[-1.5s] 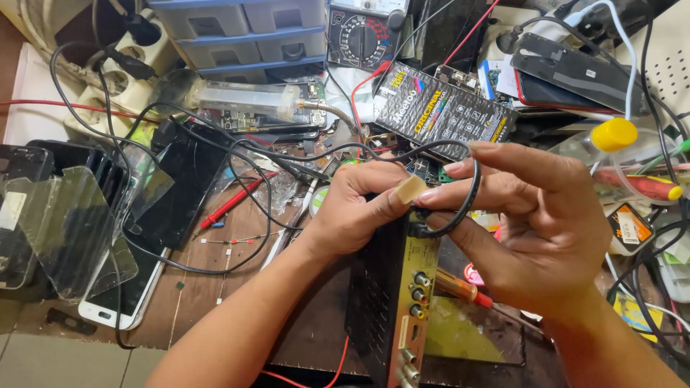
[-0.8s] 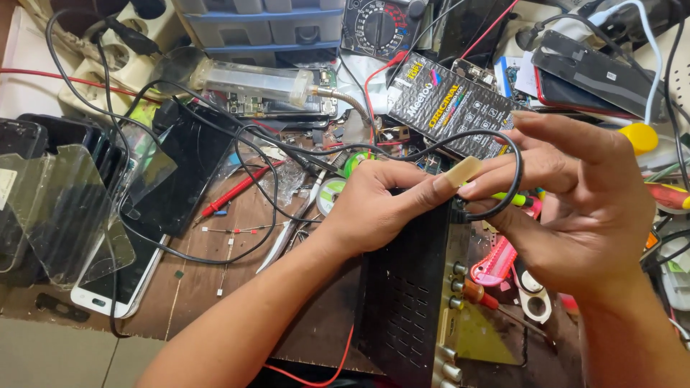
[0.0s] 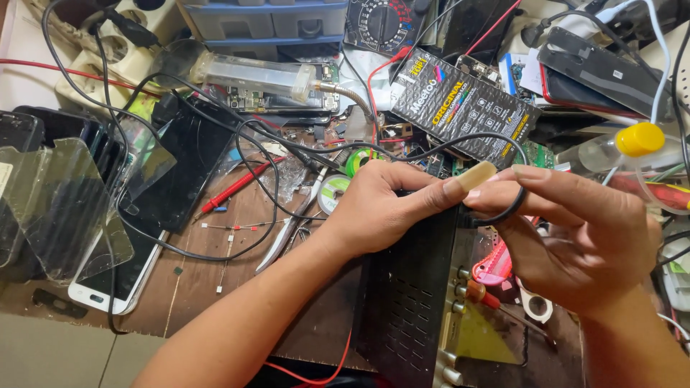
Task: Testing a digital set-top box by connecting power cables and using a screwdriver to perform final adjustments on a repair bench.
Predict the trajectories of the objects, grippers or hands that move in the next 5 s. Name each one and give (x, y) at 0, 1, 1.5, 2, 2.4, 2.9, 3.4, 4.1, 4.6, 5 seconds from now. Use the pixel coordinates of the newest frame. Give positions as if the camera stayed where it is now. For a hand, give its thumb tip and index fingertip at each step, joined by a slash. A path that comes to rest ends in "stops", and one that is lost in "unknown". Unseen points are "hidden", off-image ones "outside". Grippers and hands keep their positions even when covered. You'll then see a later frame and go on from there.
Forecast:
black digital set-top box with attached power cord: (412, 296) (408, 304) (415, 285) (432, 261) (423, 243) (422, 236) (433, 231) (478, 263) (524, 247) (509, 248)
left hand: (462, 187)/(440, 220) (433, 179)/(442, 216) (380, 168)/(425, 201) (337, 141)/(400, 170) (308, 132)/(380, 155) (306, 130)/(374, 152) (310, 134)/(372, 160) (360, 186)/(441, 187) (457, 248)/(485, 207) (459, 278)/(487, 214)
right hand: (489, 213)/(516, 171) (514, 214)/(585, 172) (516, 267)/(526, 245) (550, 292)/(551, 279) (518, 268)/(521, 258) (528, 263)/(513, 256) (550, 322)/(512, 278) (494, 284)/(535, 256) (555, 254)/(579, 236) (544, 260)/(561, 234)

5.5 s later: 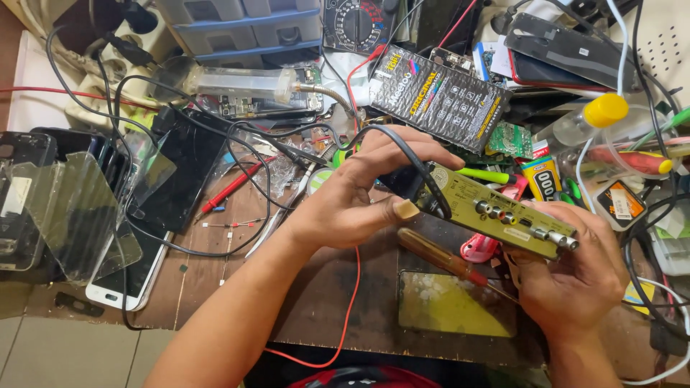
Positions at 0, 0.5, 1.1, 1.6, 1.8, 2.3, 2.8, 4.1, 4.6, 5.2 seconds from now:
black digital set-top box with attached power cord: (480, 210) (475, 204) (502, 221) (500, 238) (497, 232) (497, 210) (487, 215) (478, 187) (463, 177) (447, 189)
left hand: (413, 208)/(452, 169) (419, 198)/(426, 162) (427, 216)/(426, 166) (412, 239)/(444, 173) (414, 224)/(446, 170) (406, 222)/(442, 146) (414, 232)/(457, 192) (399, 173)/(419, 138) (400, 167)/(408, 136) (414, 186)/(429, 149)
right hand: (523, 224)/(538, 208) (507, 224)/(527, 201) (573, 238)/(586, 215) (530, 246)/(573, 210) (544, 229)/(573, 214) (554, 225)/(575, 210) (547, 223)/(551, 208) (644, 221)/(657, 202) (476, 139)/(482, 136) (440, 169)/(437, 177)

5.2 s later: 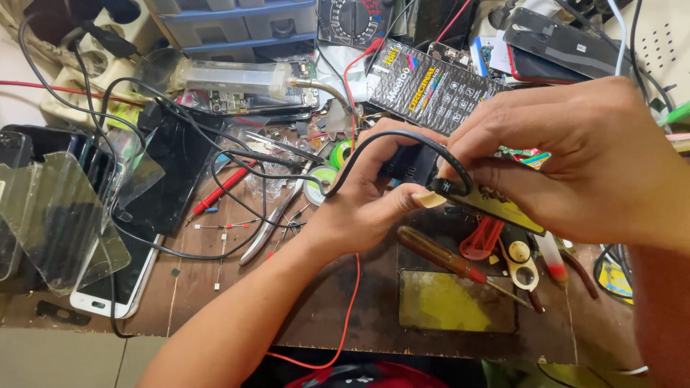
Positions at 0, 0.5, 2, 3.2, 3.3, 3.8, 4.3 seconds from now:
black digital set-top box with attached power cord: (458, 189) (462, 189) (452, 192) (473, 173) (472, 165) (462, 155) (464, 157)
screwdriver with amber handle and red collar: (456, 264) (456, 264) (456, 264) (456, 264) (456, 264) (446, 251) (551, 284)
left hand: (426, 186)/(438, 147) (438, 191)/(444, 149) (455, 211)/(458, 160) (412, 155)/(414, 123) (406, 149)/(408, 118) (388, 141)/(380, 111) (393, 143)/(387, 117)
right hand: (453, 169)/(450, 177) (485, 169)/(479, 119) (489, 173)/(482, 150) (556, 166)/(574, 121) (534, 262)/(534, 228) (437, 266)/(447, 243) (548, 304)/(551, 255)

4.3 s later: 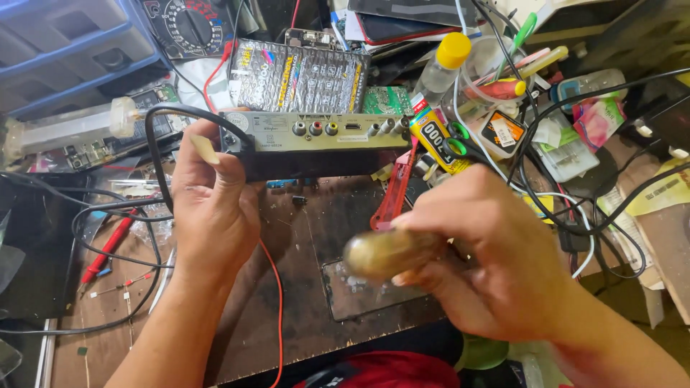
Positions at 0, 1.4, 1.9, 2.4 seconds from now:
black digital set-top box with attached power cord: (318, 145) (313, 166) stops
screwdriver with amber handle and red collar: (399, 253) (193, 63) (232, 58) (193, 64)
left hand: (223, 158)/(229, 128) (261, 151)/(268, 125) stops
right hand: (407, 272)/(401, 223) outside/(252, 66) outside/(262, 35) outside/(257, 8)

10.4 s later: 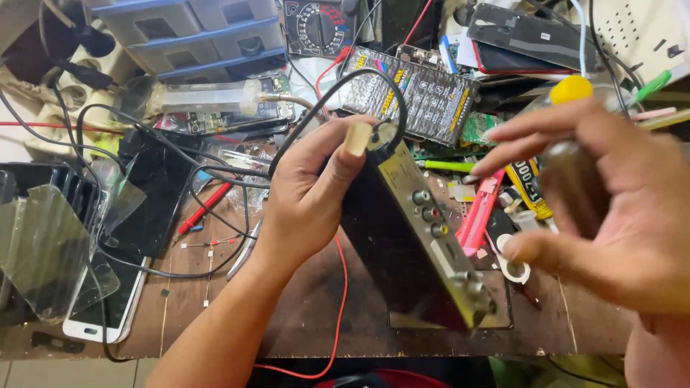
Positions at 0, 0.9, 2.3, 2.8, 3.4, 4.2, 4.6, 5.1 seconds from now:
black digital set-top box with attached power cord: (412, 232) (325, 299) (328, 289) (331, 290) stops
screwdriver with amber handle and red collar: (571, 189) (654, 294) (543, 269) (518, 265) (518, 264) (489, 267) (492, 268) (501, 265)
left hand: (357, 144)/(378, 128) (391, 175)/(344, 214) (390, 176)/(360, 213) (395, 179)/(359, 221) (395, 180)/(374, 213) (396, 182)/(362, 220) (397, 187)/(354, 224) (398, 189)/(353, 226)
right hand: (483, 265)/(480, 155) (676, 249)/(663, 241) (549, 294)/(554, 258) (519, 280)/(533, 253) (517, 279)/(532, 252) (502, 295)/(496, 280) (500, 286)/(507, 267) (498, 284)/(501, 257)

